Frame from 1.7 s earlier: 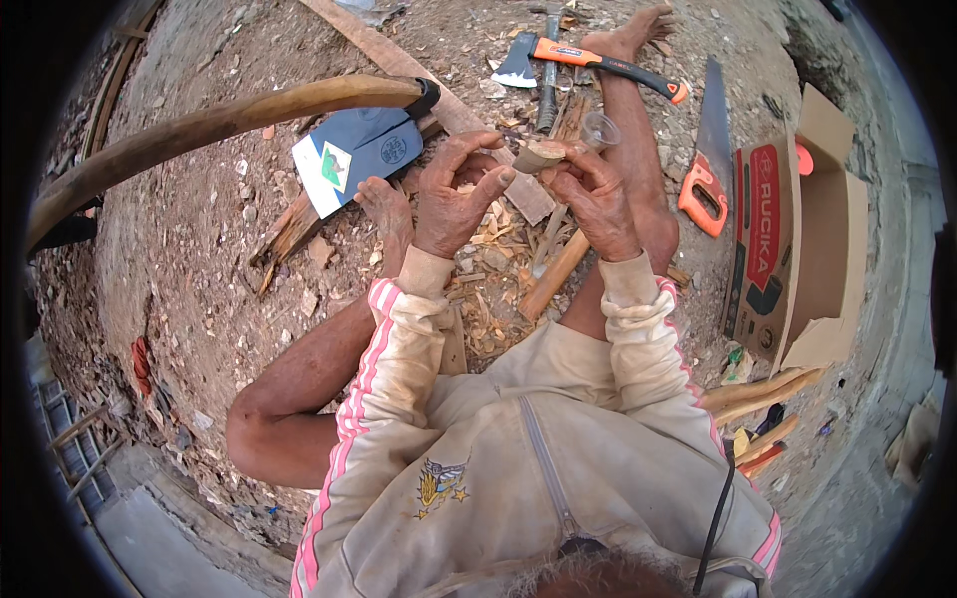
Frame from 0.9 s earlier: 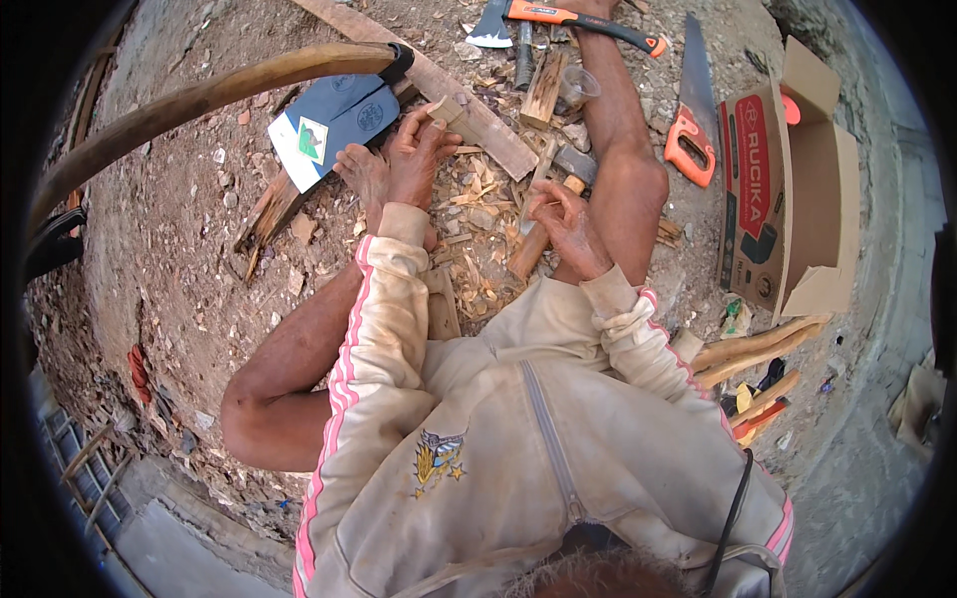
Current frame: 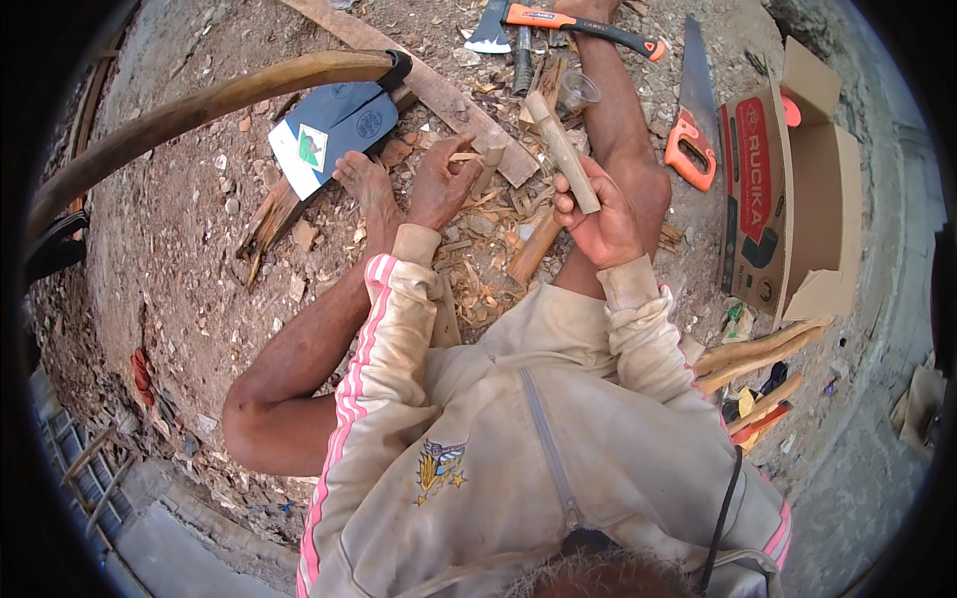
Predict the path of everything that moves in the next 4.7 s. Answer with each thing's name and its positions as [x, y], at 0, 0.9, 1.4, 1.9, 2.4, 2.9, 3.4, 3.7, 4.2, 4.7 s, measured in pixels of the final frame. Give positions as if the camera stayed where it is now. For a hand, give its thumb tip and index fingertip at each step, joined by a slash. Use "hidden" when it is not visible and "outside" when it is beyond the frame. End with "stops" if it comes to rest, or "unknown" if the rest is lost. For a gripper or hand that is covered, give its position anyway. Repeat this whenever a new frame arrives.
short wooden wedge: [487, 167] [477, 108] [472, 108] [505, 180] [485, 134] [454, 125] [470, 121] [459, 113] [459, 110] [451, 118]
long split wood piece: [562, 152] [501, 165] [496, 163] [494, 234] stops
orange and black hatchet: [546, 18] [546, 18] [546, 18] [546, 18] [546, 18] [552, 21] [537, 49] [533, 52] [562, 130] [502, 174]
left hand: [477, 158]/[474, 138] [472, 132]/[484, 120] [466, 133]/[477, 122] [468, 205]/[468, 189] [503, 152]/[490, 128] [457, 131]/[454, 114] [467, 129]/[463, 113] [458, 122]/[455, 105] [465, 118]/[460, 105] [462, 124]/[446, 96]
right hand: [588, 175]/[565, 156] [554, 203]/[539, 195] [552, 204]/[538, 198] [549, 218]/[537, 213] [603, 120]/[597, 109] [597, 45]/[606, 28] [561, 88]/[578, 80] [545, 86]/[552, 83] [531, 173]/[540, 150] [496, 215]/[506, 198]

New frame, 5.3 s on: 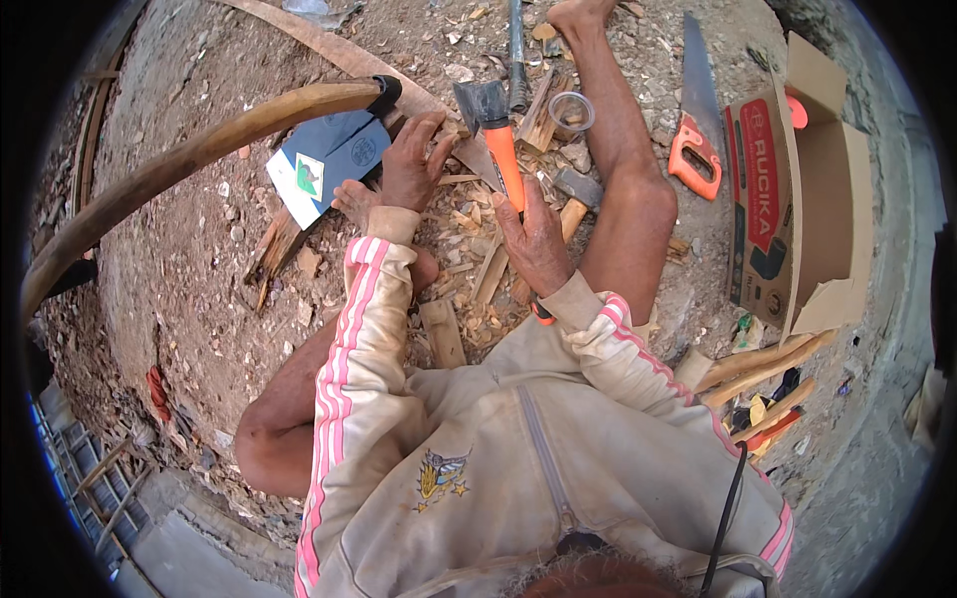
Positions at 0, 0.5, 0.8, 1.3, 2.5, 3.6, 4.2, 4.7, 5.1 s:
orange and black hatchet: [508, 172] [508, 162] [547, 149] [515, 152] [511, 163] [510, 143] [509, 155] [502, 163] [531, 145]
right hand: [499, 202]/[515, 183] [502, 184]/[516, 173] [521, 168]/[534, 160] [500, 176]/[515, 168] [503, 189]/[516, 181] [499, 174]/[514, 165] stops

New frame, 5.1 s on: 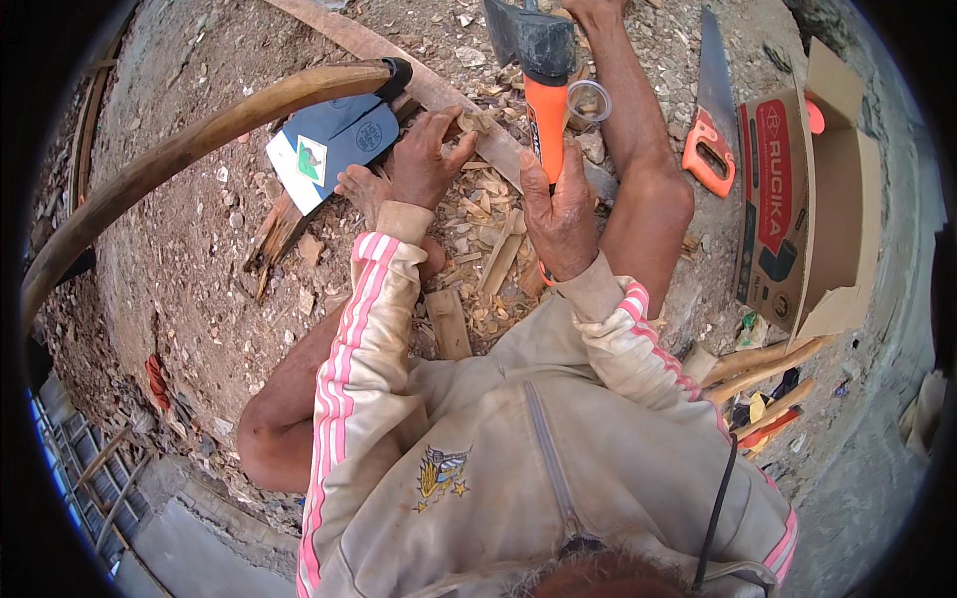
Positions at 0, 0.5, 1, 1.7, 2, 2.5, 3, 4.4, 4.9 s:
short wooden wedge: [471, 123] [474, 118] [469, 126] [460, 126] [450, 132] [453, 121] [456, 116] [455, 118] [456, 125]
orange and black hatchet: [547, 135] [548, 122] [534, 140] [511, 156] [524, 152] [525, 145] [533, 137] [541, 120] [524, 146]
left hand: [472, 138]/[458, 110] [473, 129]/[462, 103] [464, 136]/[452, 110] [459, 138]/[451, 110] [430, 145]/[422, 117] [451, 132]/[446, 114] [451, 125]/[444, 114] [447, 127]/[444, 114] [447, 135]/[448, 120]
right hand: [516, 165]/[532, 158] [531, 151]/[541, 153] [520, 163]/[529, 166] [504, 176]/[517, 180] [515, 172]/[518, 180] [517, 172]/[532, 164] [520, 163]/[532, 164] [514, 151]/[524, 142] [506, 172]/[522, 165]

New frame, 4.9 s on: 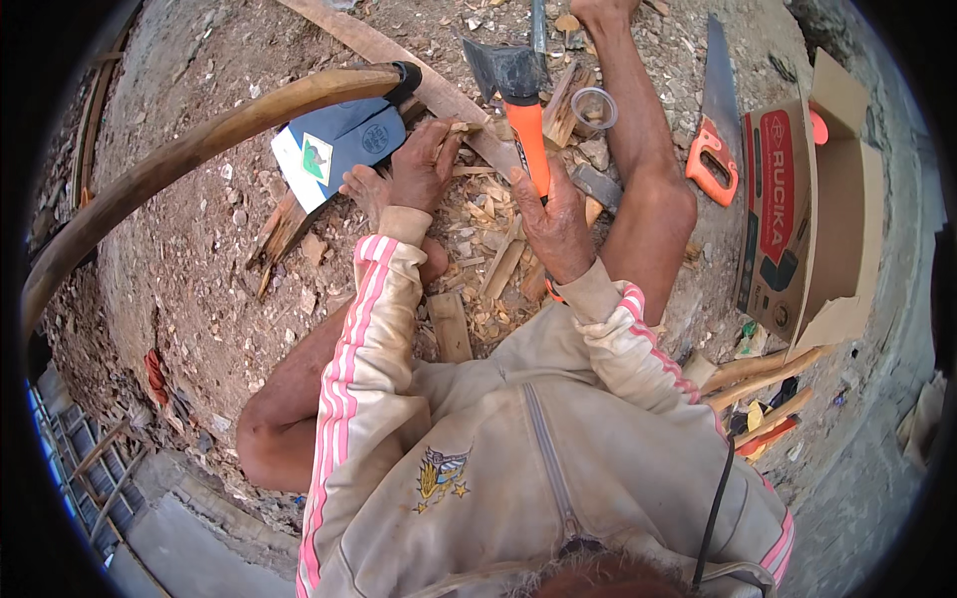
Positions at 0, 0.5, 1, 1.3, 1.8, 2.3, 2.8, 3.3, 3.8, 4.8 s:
orange and black hatchet: [529, 151] [516, 163] [530, 160] [517, 150] [534, 157] [529, 153] [519, 143] [559, 123] [572, 118] [527, 153]
left hand: [453, 139]/[454, 123] [454, 140]/[455, 124] [447, 135]/[443, 122] [457, 125]/[449, 114] [457, 124]/[448, 96] [455, 125]/[447, 111] stops
right hand: [512, 177]/[527, 170] [506, 185]/[523, 183] [515, 176]/[527, 176] [510, 174]/[521, 174] [522, 181]/[522, 183] [524, 179]/[537, 162] [512, 168]/[533, 151] [530, 153]/[552, 140] [530, 147]/[550, 135] [519, 172]/[534, 161]

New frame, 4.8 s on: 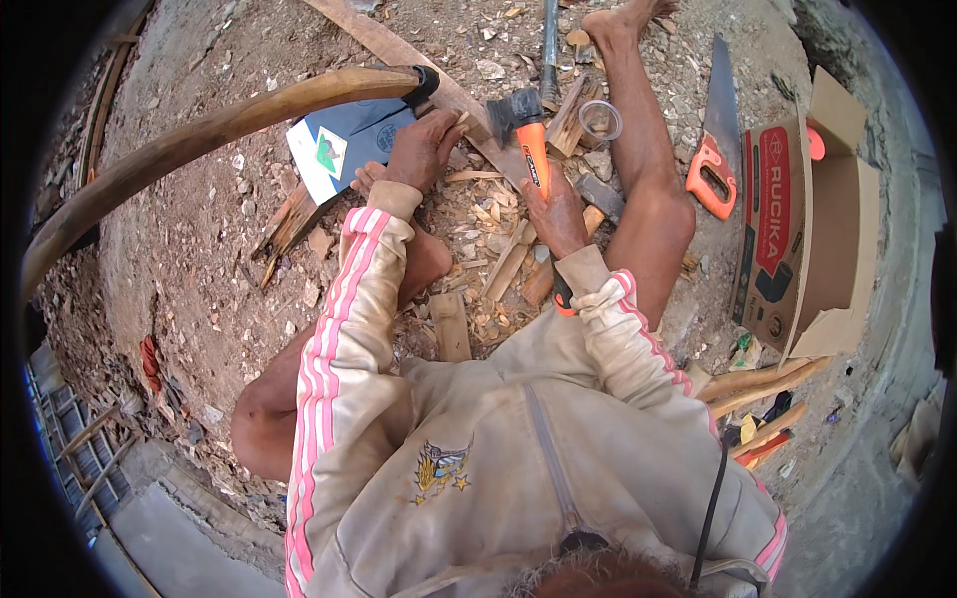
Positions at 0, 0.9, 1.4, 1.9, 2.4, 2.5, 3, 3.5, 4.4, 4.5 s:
orange and black hatchet: [534, 163] [537, 158] [535, 165] [519, 176] [526, 160] [527, 159] [520, 165] [530, 159] [514, 148] [521, 137]
right hand: [525, 181]/[540, 171] [525, 178]/[542, 173] [522, 184]/[533, 178] [511, 198]/[527, 186] [513, 182]/[531, 171] [511, 181]/[528, 170] [513, 180]/[528, 166] [518, 179]/[532, 171] [509, 174]/[526, 163] [509, 165]/[527, 155]

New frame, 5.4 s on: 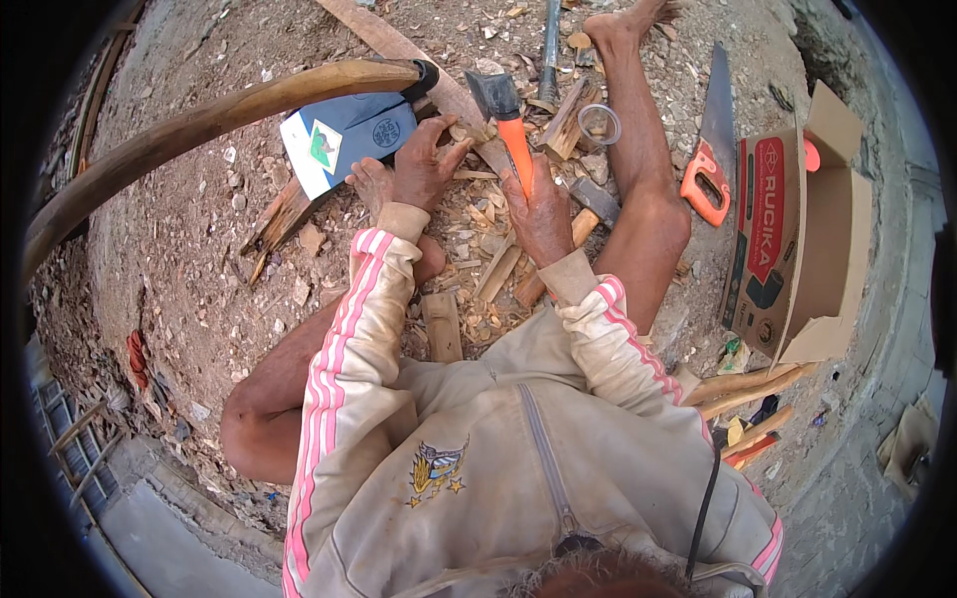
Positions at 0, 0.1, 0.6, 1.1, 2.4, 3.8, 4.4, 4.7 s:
short wooden wedge: [465, 133] [463, 133] [460, 133] [443, 129] [426, 33] [396, 46] hidden hidden
orange and black hatchet: [517, 161] [516, 162] [510, 149] [533, 167] [530, 187] stops
left hand: [470, 145]/[453, 121] [470, 142]/[454, 118] [468, 143]/[451, 118] [425, 121]/[416, 106] [427, 91]/[393, 63] [428, 77]/[416, 55] [431, 71]/[412, 62] [424, 71]/[407, 63]
right hand: [507, 178]/[523, 169] [508, 179]/[523, 171] [499, 170]/[520, 160] [519, 179]/[521, 184] [426, 38]/[417, 6] [407, 63]/[389, 33] [492, 79]/[493, 54] [587, 213]/[597, 204]

